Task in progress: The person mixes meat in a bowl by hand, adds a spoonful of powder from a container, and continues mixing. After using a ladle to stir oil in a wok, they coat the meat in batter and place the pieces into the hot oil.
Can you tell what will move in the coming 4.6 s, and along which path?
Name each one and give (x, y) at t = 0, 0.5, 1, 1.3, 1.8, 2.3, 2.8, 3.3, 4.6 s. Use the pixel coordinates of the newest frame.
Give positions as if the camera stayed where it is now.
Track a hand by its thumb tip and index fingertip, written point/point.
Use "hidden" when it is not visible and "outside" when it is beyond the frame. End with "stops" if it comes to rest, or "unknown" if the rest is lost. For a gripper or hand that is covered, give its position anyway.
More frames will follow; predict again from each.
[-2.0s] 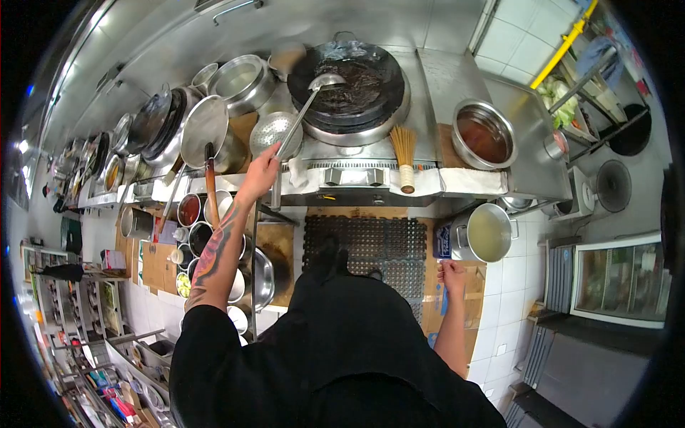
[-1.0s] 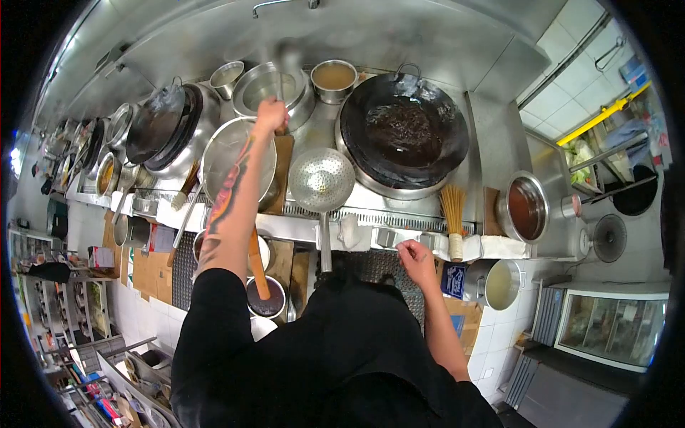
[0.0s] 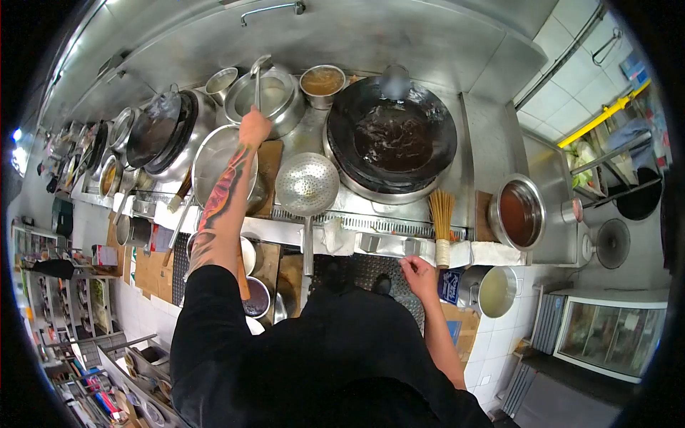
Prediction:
long steel ladle: (258, 86) (264, 105) (260, 118) (262, 152) (270, 191) (257, 188) (254, 187) (244, 111) (257, 163)
left hand: (263, 114)/(255, 107) (264, 115)/(263, 114) (247, 132)/(244, 134) (241, 174)/(245, 177) (241, 229)/(254, 223) (235, 246)/(243, 231) (244, 262)/(239, 238) (237, 141)/(233, 133) (229, 195)/(234, 202)
right hand: (403, 260)/(403, 262) (396, 252)/(396, 254) (365, 216)/(364, 221) (328, 187)/(326, 192) (313, 168)/(312, 166) (321, 163)/(316, 168) (306, 174)/(308, 175) (301, 189)/(302, 191) (305, 159)/(302, 163)

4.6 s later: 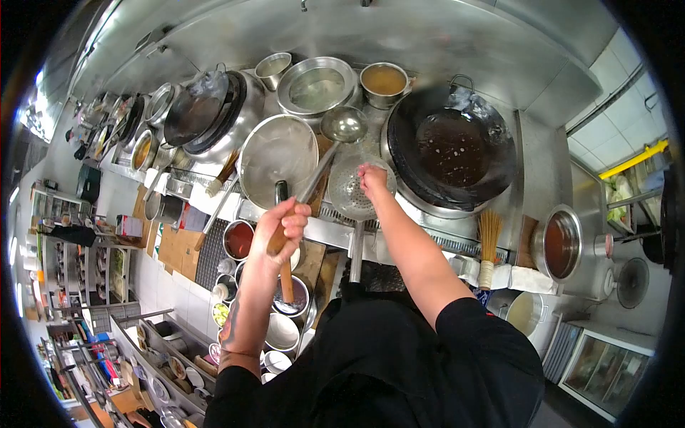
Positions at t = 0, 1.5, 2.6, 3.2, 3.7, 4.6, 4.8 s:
long steel ladle: (323, 164) (324, 199) (498, 260) (498, 251) (502, 248) stops
left hand: (289, 195)/(295, 205) (310, 272)/(303, 247) (482, 308)/(489, 289) (481, 307)/(483, 291) (323, 413)/(313, 407) outside outside/(310, 427)
right hand: (363, 160)/(359, 163) (360, 190)/(358, 188) (492, 353)/(490, 353) (525, 367)/(520, 368) (458, 343)/(455, 345) (409, 396)/(406, 391) (465, 360)/(470, 350)

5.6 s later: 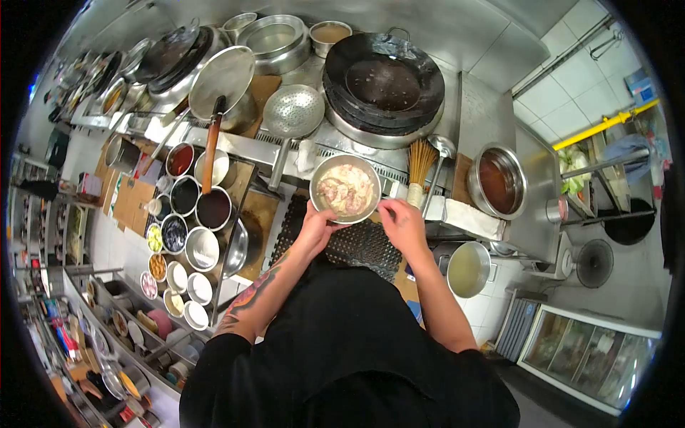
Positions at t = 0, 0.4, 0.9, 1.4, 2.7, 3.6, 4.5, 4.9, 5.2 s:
steel bowl of battered meat: (345, 189) (315, 135) (311, 107) (326, 105) (315, 108) (309, 105) stops
battered meat piece: hidden hidden hidden (348, 133) (376, 86) stops
battered meat piece: hidden hidden hidden hidden hidden hidden hidden (315, 122) (322, 109)
left hand: (336, 211)/(327, 188) (316, 170)/(314, 152) (317, 145)/(313, 134) (329, 143)/(325, 133) (318, 143)/(313, 133) stops
right hand: (383, 207)/(384, 204) (330, 166)/(339, 164) (352, 132)/(353, 127) (354, 137)/(355, 126) (389, 81)/(385, 65) (361, 115)/(358, 104) (316, 135)/(320, 131) (317, 120)/(321, 114) (324, 110)/(324, 102)

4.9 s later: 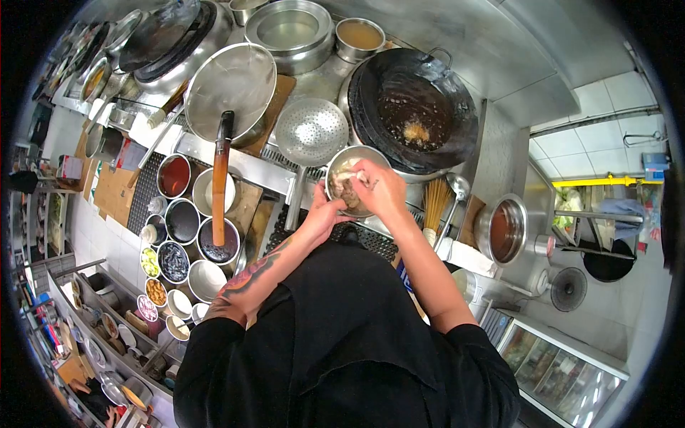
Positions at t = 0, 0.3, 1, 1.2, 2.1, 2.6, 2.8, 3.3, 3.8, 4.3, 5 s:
steel bowl of battered meat: (359, 181) (361, 182) (357, 180) (350, 182) (353, 176) (361, 184) (366, 187) (375, 183) (358, 187) (348, 184) (360, 182)
battered meat piece: (354, 180) (369, 174) (401, 118) (400, 120) (397, 118) (397, 118) (397, 118) (397, 118) (397, 118) hidden hidden
battered meat piece: hidden hidden hidden hidden hidden hidden (356, 185) (388, 171) (437, 128) (428, 121) hidden
left hand: (346, 201)/(336, 176) (348, 201)/(339, 179) (343, 198)/(335, 179) (336, 199)/(327, 180) (338, 197)/(329, 174) (346, 202)/(338, 180) (348, 205)/(343, 180) (360, 199)/(353, 178) (343, 206)/(335, 184) (333, 205)/(325, 182) (345, 201)/(335, 176)
right hand: (357, 178)/(360, 169) (371, 174)/(371, 163) (417, 112)/(413, 108) (409, 111)/(405, 109) (341, 178)/(338, 170) (344, 190)/(340, 179) (351, 189)/(352, 179) (400, 169)/(402, 161) (442, 120)/(446, 119) (460, 116)/(460, 111) (365, 186)/(361, 177)

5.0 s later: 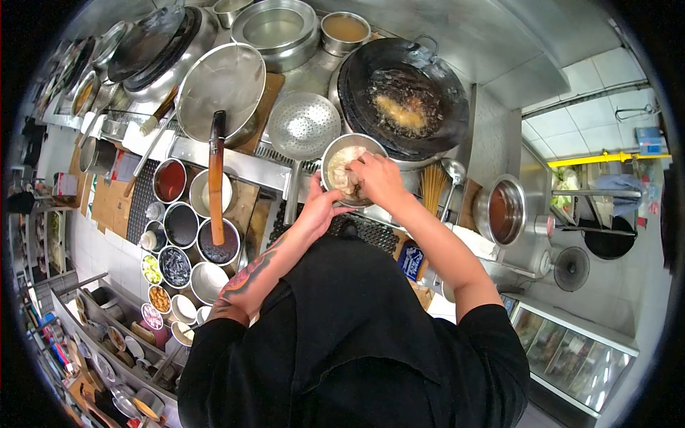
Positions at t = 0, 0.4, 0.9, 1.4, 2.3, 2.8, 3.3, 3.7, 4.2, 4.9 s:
steel bowl of battered meat: (355, 170) (351, 170) (351, 170) (351, 170) (361, 163) (348, 159) (326, 165) (349, 157) (358, 166) (353, 169)
battered meat piece: hidden (361, 157) (361, 165) (350, 170) (375, 156) (403, 85) (395, 93) hidden hidden hidden
left hand: (342, 190)/(330, 167) (340, 189)/(330, 170) (340, 188)/(329, 169) (339, 189)/(329, 169) (348, 180)/(338, 162) (336, 179)/(326, 160) (315, 186)/(305, 168) (337, 179)/(327, 158) (346, 186)/(336, 166) (341, 190)/(332, 169)
right hand: (361, 174)/(356, 166) (361, 156)/(354, 146) (364, 165)/(362, 157) (358, 169)/(353, 161) (389, 155)/(386, 145) (416, 77)/(416, 70) (432, 82)/(432, 78) (366, 158)/(361, 151) (357, 165)/(353, 154) (338, 185)/(333, 164)

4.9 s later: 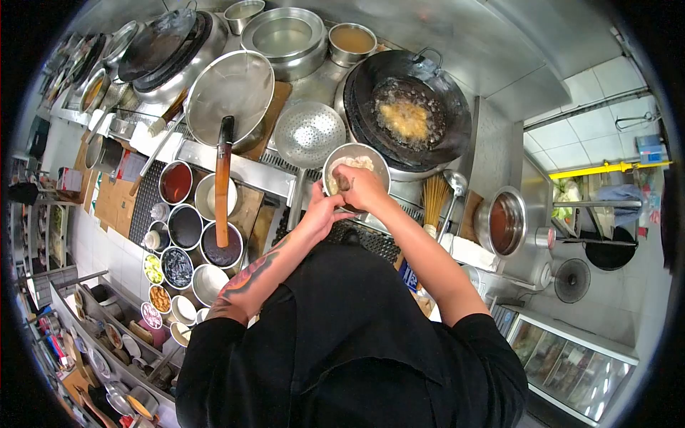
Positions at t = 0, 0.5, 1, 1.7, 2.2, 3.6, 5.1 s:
steel bowl of battered meat: (356, 178) (356, 179) (364, 180) (370, 169) (370, 158) (352, 159) (363, 170)
battered meat piece: hidden (359, 163) (354, 170) (380, 170) (439, 116) hidden hidden
left hand: (344, 198)/(336, 177) (343, 197)/(336, 178) (350, 198)/(342, 177) (356, 186)/(348, 169) (358, 176)/(347, 160) (344, 182)/(333, 161) (350, 190)/(341, 171)
right hand: (341, 194)/(337, 173) (356, 174)/(354, 151) (361, 172)/(361, 162) (392, 169)/(389, 161) (448, 106)/(451, 107) (363, 156)/(355, 145) (366, 175)/(364, 168)

